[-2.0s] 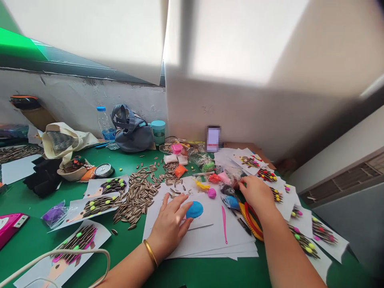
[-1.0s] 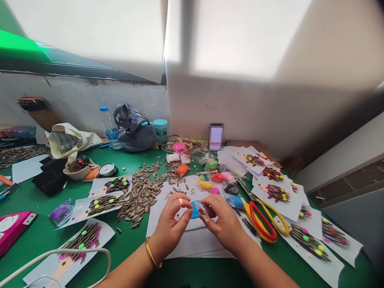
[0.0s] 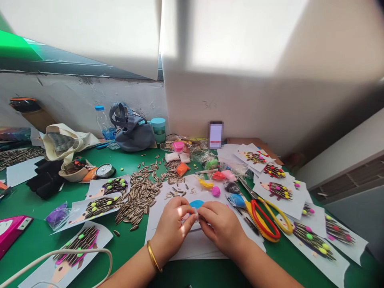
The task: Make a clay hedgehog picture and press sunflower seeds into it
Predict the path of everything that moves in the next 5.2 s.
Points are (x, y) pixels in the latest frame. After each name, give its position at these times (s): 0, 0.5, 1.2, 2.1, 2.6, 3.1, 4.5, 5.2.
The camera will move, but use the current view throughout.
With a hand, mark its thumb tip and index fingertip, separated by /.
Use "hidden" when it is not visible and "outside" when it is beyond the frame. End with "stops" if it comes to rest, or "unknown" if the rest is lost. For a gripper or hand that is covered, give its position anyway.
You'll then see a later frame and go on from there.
small plastic bag of brown clay: (199, 216) (197, 214) (198, 215) (204, 212) (200, 214) (223, 200) (231, 201) (231, 201)
small brown clay piece: hidden hidden hidden hidden hidden (189, 202) (199, 220) (199, 221)
left hand: (197, 214)/(196, 216) (195, 215)/(195, 215) (197, 215)/(197, 216) (195, 212)/(196, 208) (197, 216)/(199, 213) (188, 206)/(193, 200) (204, 221)/(201, 225) (201, 218)/(199, 222)
right hand: (201, 217)/(197, 217) (202, 214)/(198, 215) (203, 216)/(199, 219) (208, 213)/(206, 217) (202, 216)/(203, 221) (221, 199)/(219, 201) (202, 221)/(194, 216) (199, 226)/(190, 210)

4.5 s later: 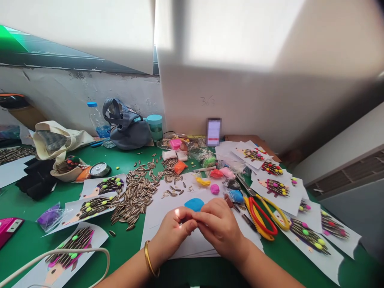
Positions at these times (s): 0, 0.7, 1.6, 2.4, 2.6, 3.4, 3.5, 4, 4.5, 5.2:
paper card with blue clay hedgehog: (194, 210) (194, 210) (194, 210) (194, 210) (194, 210) (194, 210) (194, 210) (192, 213) (190, 217) (188, 215)
small brown clay piece: (196, 219) (196, 221) (198, 220) (197, 219) (197, 219) (206, 200) hidden hidden hidden (202, 204)
left hand: (201, 221)/(198, 225) (198, 218)/(196, 221) (200, 221)/(198, 225) (197, 217)/(197, 222) (197, 215)/(196, 228) (184, 202)/(187, 197) (179, 202)/(184, 197) (175, 200)/(180, 194) (174, 203)/(177, 203) (178, 204)/(178, 202)
right hand: (199, 220)/(191, 216) (196, 226)/(187, 210) (199, 220)/(195, 219) (200, 220)/(193, 215) (200, 220)/(194, 217) (211, 204)/(206, 201) (214, 199)/(210, 194) (209, 204)/(206, 202) (206, 206)/(203, 207) (205, 205)/(202, 204)

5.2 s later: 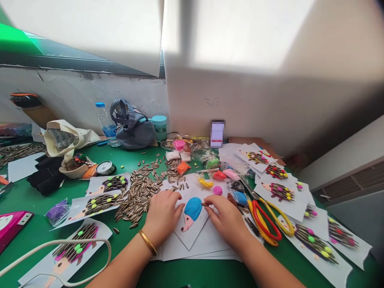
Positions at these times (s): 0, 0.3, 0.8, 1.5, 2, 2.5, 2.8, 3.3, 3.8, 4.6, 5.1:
small brown clay piece: (205, 205) (198, 216) (198, 216) (199, 217) (200, 219) (201, 220) (200, 220) (201, 221) (201, 220) (199, 213) (199, 216)
left hand: (180, 204)/(180, 202) (199, 216)/(196, 221) (199, 215)/(197, 218) (200, 217)/(197, 221) (201, 218)/(197, 223) (202, 219)/(198, 222) (202, 219)/(197, 223) (201, 217)/(195, 223) (201, 217)/(194, 224) (195, 215)/(197, 208) (198, 218)/(193, 215)
right hand: (208, 206)/(205, 205) (199, 217)/(196, 219) (200, 219)/(195, 216) (202, 218)/(196, 216) (202, 219)/(196, 217) (203, 220)/(198, 221) (203, 220)/(198, 219) (202, 220)/(196, 220) (203, 221)/(199, 222) (202, 216)/(199, 215) (200, 217)/(195, 212)

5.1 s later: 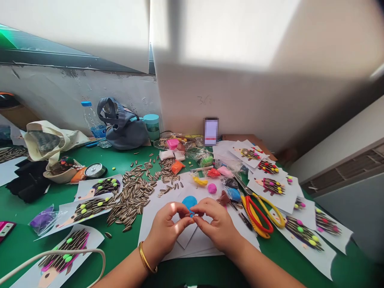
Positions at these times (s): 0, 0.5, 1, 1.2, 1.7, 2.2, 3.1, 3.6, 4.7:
small brown clay piece: (193, 216) (197, 208) (199, 206) (198, 209) (196, 210) (193, 216) stops
left hand: (192, 218)/(188, 215) (189, 213)/(189, 209) (184, 207)/(186, 207) (186, 209)/(188, 207) (188, 210)/(192, 207) (190, 215)/(192, 213) (193, 213)/(191, 218) (193, 213)/(189, 222) (191, 209)/(190, 225)
right hand: (194, 217)/(188, 212) (200, 211)/(193, 206) (199, 208)/(197, 204) (197, 210)/(198, 211) (196, 211)/(197, 210) (193, 215)/(193, 214) (194, 216)/(191, 217) stops

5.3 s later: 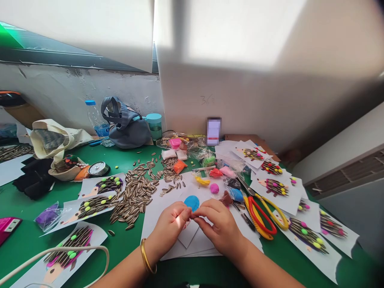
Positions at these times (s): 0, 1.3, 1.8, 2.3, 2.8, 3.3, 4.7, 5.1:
paper card with blue clay hedgehog: (190, 211) (186, 218) stops
small brown clay piece: (194, 216) (194, 210) (202, 205) (198, 208) stops
left hand: (192, 207)/(192, 222) (177, 206)/(185, 199) (174, 209)/(185, 199) (175, 209)/(184, 199) (175, 209)/(184, 199) (174, 210)/(184, 200) (192, 221)/(199, 210) (181, 213)/(194, 204)
right hand: (197, 217)/(194, 216) (197, 211)/(194, 211) (206, 205)/(203, 206) (200, 209)/(200, 210) (205, 208)/(198, 207) (205, 211)/(195, 209) (207, 217)/(199, 209) (207, 217)/(197, 208)

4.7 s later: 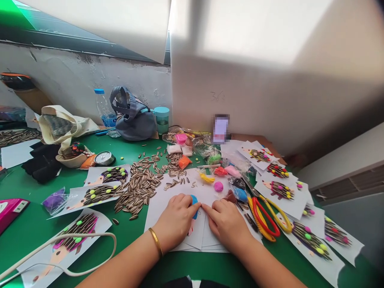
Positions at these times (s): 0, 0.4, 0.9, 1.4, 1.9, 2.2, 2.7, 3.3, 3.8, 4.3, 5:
left hand: (195, 216)/(202, 206) (185, 207)/(198, 200) (180, 204)/(191, 197) (188, 205)/(192, 197) (191, 211)/(192, 198) (191, 210)/(192, 198) (190, 208)/(192, 198) (183, 201)/(193, 194) (202, 210)/(197, 215) (203, 214)/(199, 222) (205, 215)/(201, 223)
right hand: (210, 213)/(202, 205) (210, 214)/(201, 204) (210, 213)/(200, 203) (206, 205)/(202, 198) (201, 204)/(200, 205) (207, 203)/(203, 202) (208, 203)/(203, 200) (208, 208)/(200, 203) (200, 216)/(196, 207) (205, 222)/(197, 211) (206, 219)/(199, 211)

